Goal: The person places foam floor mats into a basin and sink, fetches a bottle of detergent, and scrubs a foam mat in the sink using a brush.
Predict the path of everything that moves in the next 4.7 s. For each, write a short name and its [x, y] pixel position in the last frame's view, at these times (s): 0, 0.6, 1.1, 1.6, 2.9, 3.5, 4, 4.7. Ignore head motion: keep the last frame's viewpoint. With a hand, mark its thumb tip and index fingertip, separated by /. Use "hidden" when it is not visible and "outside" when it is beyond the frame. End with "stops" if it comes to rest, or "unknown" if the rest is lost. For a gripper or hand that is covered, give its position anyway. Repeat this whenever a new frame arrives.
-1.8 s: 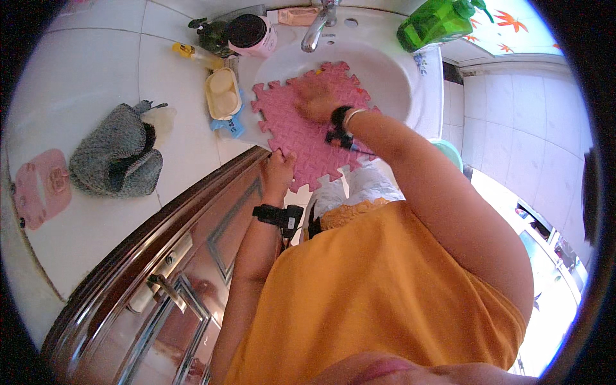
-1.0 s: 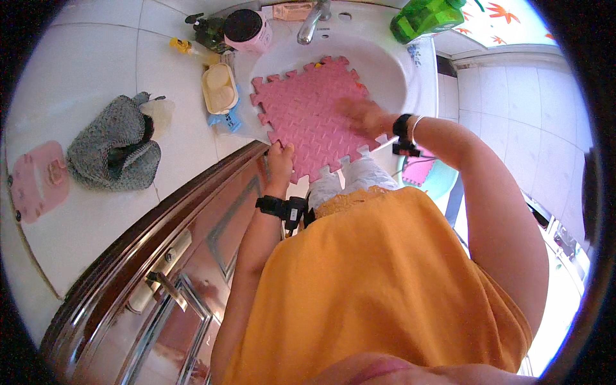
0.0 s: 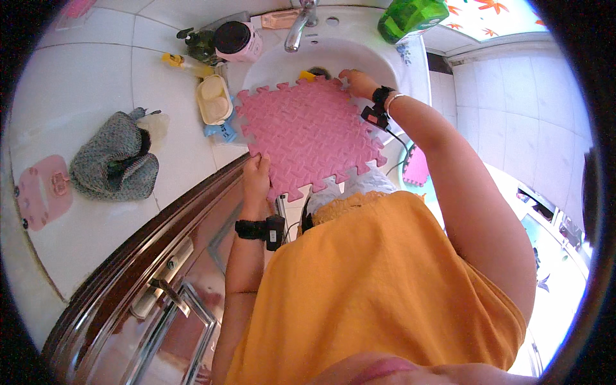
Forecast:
pink foam puzzle mat: [308, 133] [297, 129] [287, 129] [279, 136] [295, 122] [288, 118] [290, 121] [292, 121]
yellow scrub brush: [308, 76] [291, 73] [261, 123] [278, 102] [279, 92] [251, 119] [243, 98] [228, 106]
left hand: [266, 156]/[267, 163] [263, 152]/[266, 158] [260, 152]/[262, 157] [258, 160]/[246, 141] [271, 141]/[257, 127] [263, 143]/[237, 125] [265, 146]/[238, 129] [264, 146]/[244, 131]
right hand: [344, 90]/[344, 78] [294, 78]/[296, 68] [275, 115]/[266, 109] [299, 113]/[296, 101] [291, 108]/[286, 102] [279, 126]/[267, 115] [262, 112]/[258, 102] [249, 121]/[241, 107]

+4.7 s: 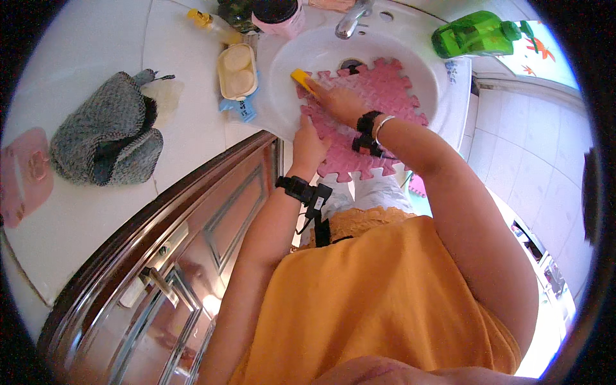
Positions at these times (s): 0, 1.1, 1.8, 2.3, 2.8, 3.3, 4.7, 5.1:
pink foam puzzle mat: [362, 117] [359, 117] [359, 123] [356, 120] [358, 126] [364, 130] [357, 134] [354, 133]
yellow scrub brush: [304, 81] [305, 76] [314, 81] [323, 119] [354, 103] [368, 91] [392, 108] [392, 87]
left hand: [325, 136]/[304, 114] [324, 138]/[304, 119] [327, 141]/[310, 123] [323, 138]/[318, 121] [325, 143]/[320, 134] [330, 145]/[325, 138] [312, 142]/[307, 129] [314, 143]/[309, 131]
right hand: [317, 104]/[309, 86] [317, 102]/[309, 83] [327, 102]/[321, 88] [347, 128]/[335, 113] [368, 117]/[360, 104] [369, 115]/[358, 94] [398, 127]/[391, 111] [397, 108]/[394, 91]

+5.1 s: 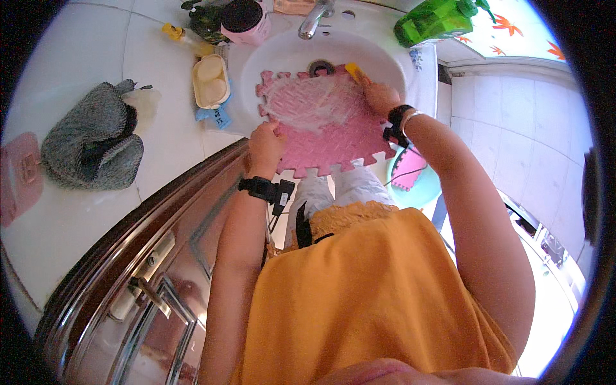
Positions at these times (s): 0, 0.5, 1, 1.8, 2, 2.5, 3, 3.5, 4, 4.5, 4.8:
pink foam puzzle mat: [321, 119] [319, 120] [321, 121] [317, 118] [314, 117] [315, 114] [321, 111] [312, 114] [310, 113] [319, 113] [317, 114]
yellow scrub brush: [356, 74] [322, 80] [279, 115] [288, 105] [282, 100] [280, 119] [304, 76] [286, 97] [289, 113] [277, 83] [285, 108]
left hand: [284, 133]/[278, 122] [283, 136]/[276, 123] [286, 136]/[279, 125] [285, 136]/[270, 126] [282, 136]/[265, 125] [283, 134]/[261, 125] [289, 131]/[274, 119] [286, 133]/[273, 125] [288, 133]/[276, 126] stops
right hand: [363, 93]/[359, 78] [332, 96]/[327, 83] [304, 124]/[299, 113] [309, 121]/[296, 103] [304, 117]/[290, 97] [301, 127]/[283, 112] [316, 99]/[304, 82] [310, 114]/[292, 95] [315, 121]/[298, 104] [300, 107]/[281, 88] [309, 118]/[288, 102]

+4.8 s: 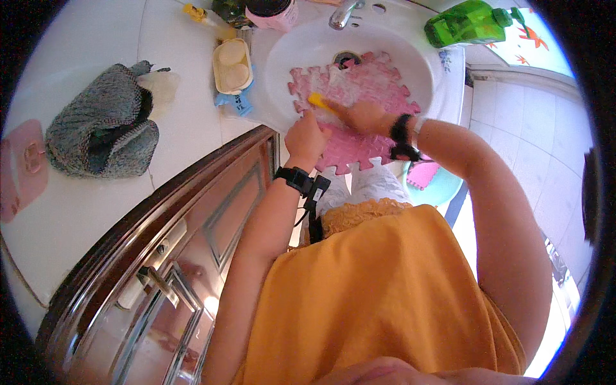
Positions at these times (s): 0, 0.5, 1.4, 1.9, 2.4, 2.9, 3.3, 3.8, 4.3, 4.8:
yellow scrub brush: [321, 102] [347, 72] [363, 98] [344, 117] [369, 85] [310, 79] [311, 82] [294, 88] [301, 95] [317, 57]
left hand: [327, 129]/[313, 117] [332, 132]/[319, 124] [329, 133]/[315, 127] [328, 134]/[316, 130] [330, 135]/[317, 131] [326, 133]/[316, 133] [346, 169]/[325, 133] [319, 159]/[315, 123] [328, 156]/[321, 121] [335, 155]/[329, 119]
right hand: [345, 114]/[324, 96] [357, 99]/[343, 78] [388, 114]/[371, 91] [373, 129]/[357, 113] [373, 108]/[366, 97] [326, 104]/[313, 86] [328, 100]/[315, 79] [316, 100]/[300, 82] [325, 103]/[307, 87] [325, 82]/[317, 61]

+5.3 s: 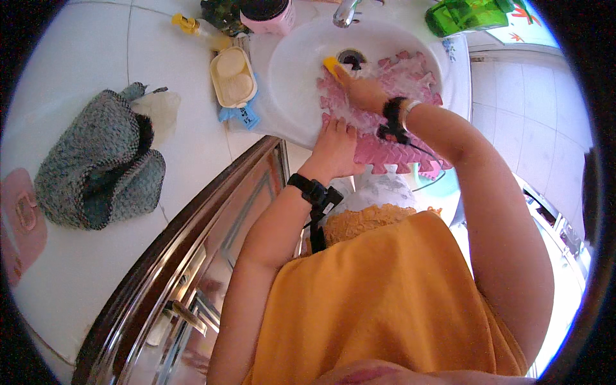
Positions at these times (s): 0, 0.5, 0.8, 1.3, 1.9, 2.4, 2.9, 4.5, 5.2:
pink foam puzzle mat: [380, 114] [376, 119] [384, 121] [376, 125] [374, 123] [375, 123] [388, 124] [390, 160] [367, 130]
yellow scrub brush: [334, 68] [322, 111] [327, 106] [324, 105] [318, 87] [337, 111] [388, 94] [430, 125] [382, 98]
left hand: [357, 166]/[349, 132] [359, 168]/[350, 132] [362, 173]/[353, 137] [357, 174]/[347, 141] [349, 171]/[341, 139] [355, 171]/[345, 140] [371, 179]/[358, 150] [389, 197]/[394, 186] [377, 179]/[372, 166]
right hand: [344, 90]/[337, 72] [350, 119]/[330, 102] [353, 120]/[333, 102] [348, 115]/[331, 98] [337, 105]/[326, 86] [356, 113]/[344, 97] [395, 116]/[384, 98] [442, 148]/[434, 132] [394, 112]/[383, 97]

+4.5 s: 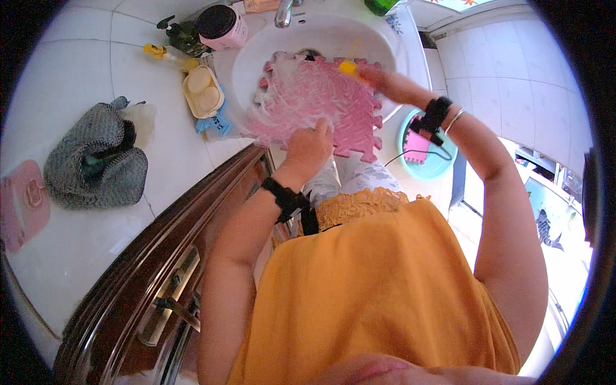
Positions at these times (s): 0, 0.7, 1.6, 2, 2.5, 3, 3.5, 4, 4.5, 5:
pink foam puzzle mat: [314, 106] [294, 90] [290, 87] [288, 89] [281, 89] [280, 91] [283, 89] [284, 89] [274, 87] [275, 84]
yellow scrub brush: [351, 69] [308, 63] [310, 60] [321, 58] [324, 45] [329, 64] [317, 63] [310, 50] [302, 61] [289, 90]
left hand: [324, 142]/[326, 130] [314, 132]/[306, 121] [312, 126]/[309, 105] [312, 130]/[314, 105] [304, 128]/[305, 106] [305, 128]/[306, 107] [307, 128]/[305, 109] [317, 129]/[305, 104] [313, 125]/[294, 102] [315, 118]/[298, 100]
right hand: [371, 87]/[358, 74] [321, 72]/[309, 63] [323, 65]/[311, 58] [336, 71]/[324, 61] [336, 59]/[328, 49] [344, 72]/[338, 64] [331, 76]/[323, 66] [329, 65]/[314, 54] [319, 75]/[304, 62] [305, 86]/[292, 78]

